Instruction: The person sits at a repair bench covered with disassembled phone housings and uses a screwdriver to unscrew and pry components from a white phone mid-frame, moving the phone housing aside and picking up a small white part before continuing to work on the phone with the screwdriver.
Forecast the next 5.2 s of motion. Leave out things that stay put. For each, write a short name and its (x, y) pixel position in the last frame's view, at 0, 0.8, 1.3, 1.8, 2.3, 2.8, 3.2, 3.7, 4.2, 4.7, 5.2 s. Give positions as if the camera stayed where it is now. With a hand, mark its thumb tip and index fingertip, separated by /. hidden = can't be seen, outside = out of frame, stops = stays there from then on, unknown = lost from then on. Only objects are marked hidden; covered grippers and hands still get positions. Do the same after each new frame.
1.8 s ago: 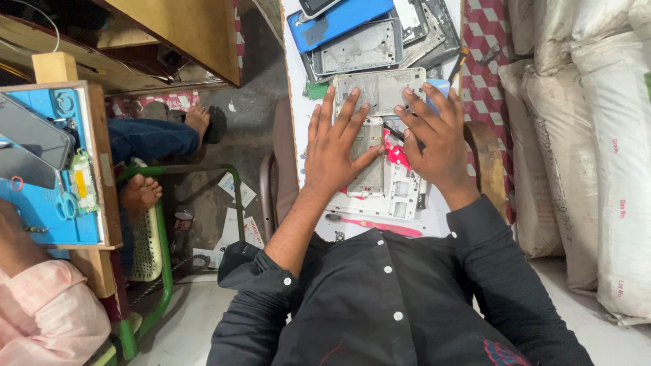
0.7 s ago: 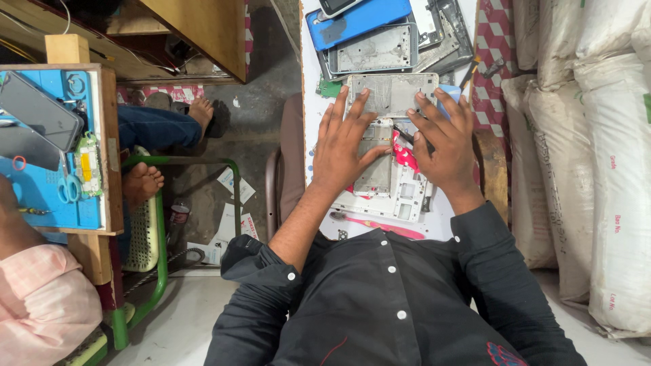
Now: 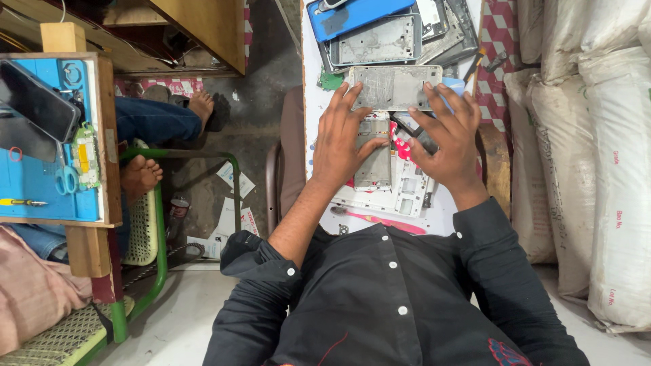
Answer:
black and white screwdriver: (430, 187) (430, 187) (430, 187) (430, 187) (430, 187) (430, 187) (433, 183) (448, 171) (472, 163) (516, 148) (489, 116)
pink and blue brush: (402, 147) (407, 144) (410, 135) stops
right hand: (409, 140)/(410, 112) (403, 153)/(412, 140) (424, 132)/(427, 135) (426, 135)/(427, 133) (464, 128)/(462, 115) (428, 185)/(447, 153) (431, 184)/(448, 153) (440, 187)/(456, 152) (472, 175)/(479, 142) (497, 132)/(492, 129) (456, 113)/(474, 96)

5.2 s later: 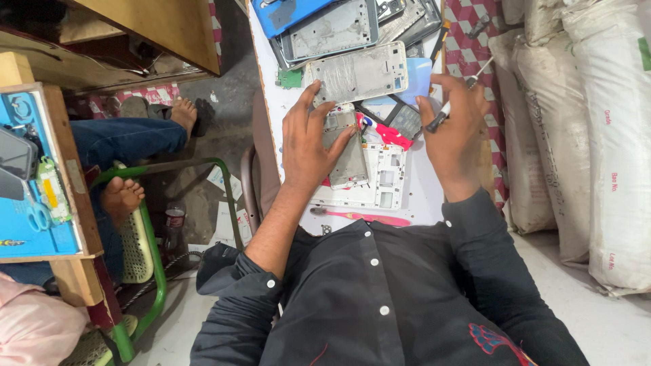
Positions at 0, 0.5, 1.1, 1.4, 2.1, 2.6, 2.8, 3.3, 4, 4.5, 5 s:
black and white screwdriver: (455, 100) (455, 99) (440, 110) (439, 113) (428, 144) (376, 165) (389, 164) (435, 135) (423, 134) (441, 128) (418, 140)
grey phone housing with red back cover: (345, 147) (345, 147) (345, 147) (345, 147) (337, 154) (334, 154) (346, 154) (379, 119) (374, 127) (391, 120) (371, 139)
light blue plastic card: (417, 80) (415, 86) (404, 90) stops
left hand: (352, 131)/(331, 105) (351, 133)/(329, 104) (349, 137)/(321, 106) (347, 138)/(319, 109) (331, 137)/(309, 123) (311, 129)/(293, 119) (314, 135)/(305, 124) (345, 138)/(340, 121) (344, 141)/(331, 113) (343, 142)/(336, 114) (352, 149)/(335, 108)
right hand: (419, 101)/(433, 81) (413, 97)/(433, 81) (406, 103)/(416, 98) (408, 103)/(418, 100) (394, 134)/(400, 134) (343, 175)/(352, 139) (359, 169)/(364, 139) (407, 125)/(416, 116) (395, 128)/(400, 118) (416, 121)/(424, 110) (390, 133)/(393, 125)

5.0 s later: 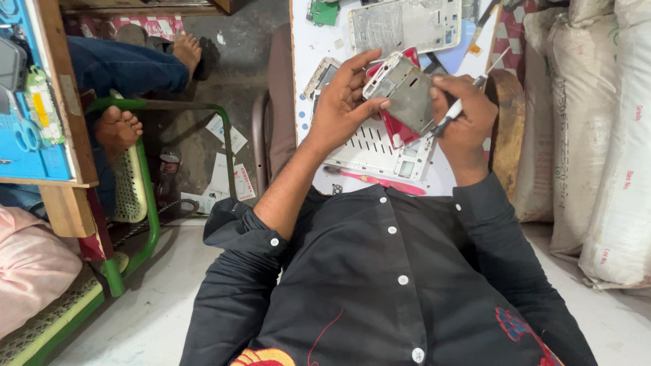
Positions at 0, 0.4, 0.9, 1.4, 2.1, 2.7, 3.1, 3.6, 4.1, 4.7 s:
black and white screwdriver: (464, 99) (468, 104) (484, 95) (481, 91) (483, 87) (441, 100) (438, 95) (450, 93) (464, 87) (464, 87)
grey phone housing with red back cover: (405, 96) (400, 86) (375, 8) (388, 11) (373, 45) (373, 45) (381, 50) (393, 29) (398, 15) (391, 16)
pink and blue brush: (405, 86) (405, 86) (405, 86) (405, 86) (405, 86) (405, 86) (406, 89) (411, 83) (417, 71) (413, 74)
left hand: (385, 103)/(375, 52) (375, 87)/(362, 45) (353, 16)/(335, 2) outside/(325, 6) (326, 158)/(310, 97) (338, 177)/(324, 101) (367, 117)/(360, 65) (367, 91)/(376, 50) (368, 64)/(371, 24) (359, 69)/(365, 26)
right hand: (433, 88)/(438, 79) (423, 106)/(444, 76) (450, 84)/(467, 65) (455, 76)/(461, 66) (459, 71)/(464, 61) (397, 108)/(409, 85) (403, 97)/(408, 83) (407, 93)/(420, 78) (414, 85)/(431, 69) (415, 85)/(431, 70)

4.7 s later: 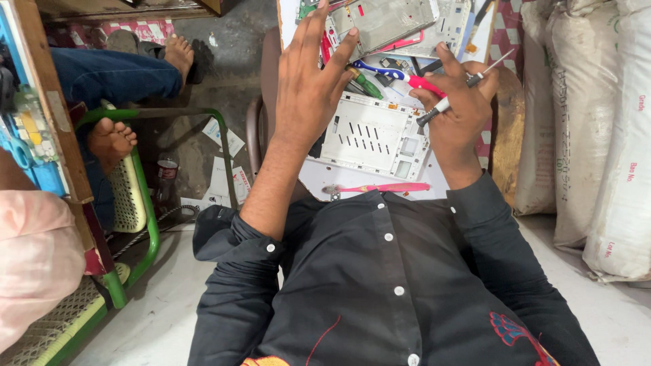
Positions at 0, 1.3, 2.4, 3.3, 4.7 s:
black and white screwdriver: (461, 90) (463, 152) (474, 161) (480, 140) (476, 145)
large white slotted mid-frame: (369, 137) (368, 136) (383, 166) (311, 135) (326, 143)
left hand: (351, 75)/(355, 32) (327, 171)/(307, 117) (346, 207)/(323, 161) (254, 151)/(236, 133) (271, 157)/(245, 137)
right hand: (410, 90)/(426, 74) (423, 157)/(441, 125) (435, 160)/(447, 140) (425, 142)/(456, 120) (465, 161)/(451, 146)

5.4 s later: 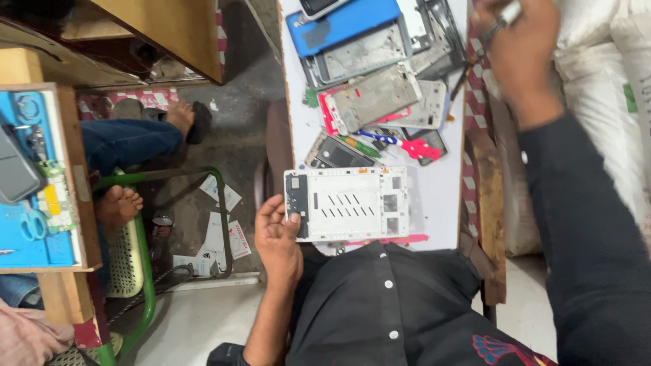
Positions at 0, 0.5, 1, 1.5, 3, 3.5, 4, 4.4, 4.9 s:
black and white screwdriver: (507, 16) (503, 113) (500, 196) (562, 187) (473, 211) (470, 209) (519, 185) (497, 195) (491, 195)
large white slotted mid-frame: (346, 203) (333, 197) (414, 201) (477, 162) (396, 215) (396, 212) (432, 178) (418, 192) (412, 198)
small white keypad phone cover: (400, 217) (400, 217) (392, 217) (383, 217) (351, 21) (350, 31) stops
pink toothbrush: (382, 241) (382, 241) (382, 241) (382, 241) (382, 241) (382, 241) (387, 237) (366, 236) (372, 163)
left hand: (296, 215)/(280, 197) (284, 213)/(273, 196) (349, 203)/(339, 179) (360, 238)/(357, 213) (335, 56)/(317, 26) (331, 146)/(320, 127) (352, 252)/(346, 233) (326, 247)/(327, 240) (313, 188)/(307, 182)

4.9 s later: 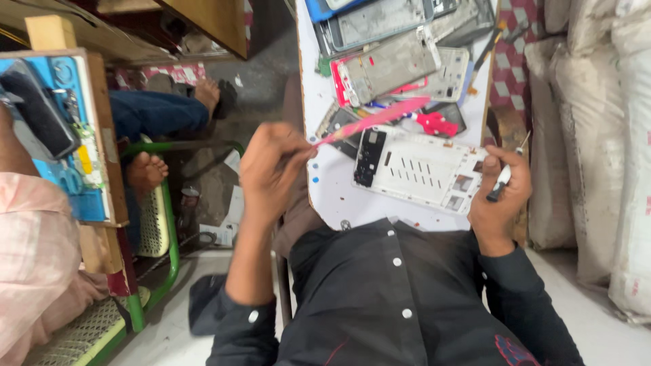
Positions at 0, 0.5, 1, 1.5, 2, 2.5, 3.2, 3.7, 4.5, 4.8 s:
black and white screwdriver: (508, 171) (508, 173) (511, 172) (489, 179) (480, 160) (481, 151) (469, 146) (471, 138) stops
large white slotted mid-frame: (420, 171) (422, 170) (423, 173) (406, 195) (403, 177) (409, 174) stops
pink toothbrush: (366, 122) (423, 0) (396, 14) stops
left hand: (314, 153)/(307, 146) (370, 41)/(366, 34) (357, 114)/(348, 101) (362, 195)/(354, 171) (368, 190)/(359, 165) (380, 199)/(366, 163) (383, 210)/(364, 175) (385, 204)/(361, 171) (390, 203)/(365, 165) (390, 201)/(365, 161)
right hand: (488, 158)/(489, 153) (488, 158)/(489, 152) (490, 157)/(490, 152) (467, 161)/(467, 155) (459, 161)/(455, 145) (456, 149)/(456, 139) (437, 143)/(444, 137) (443, 132)/(447, 126) stops

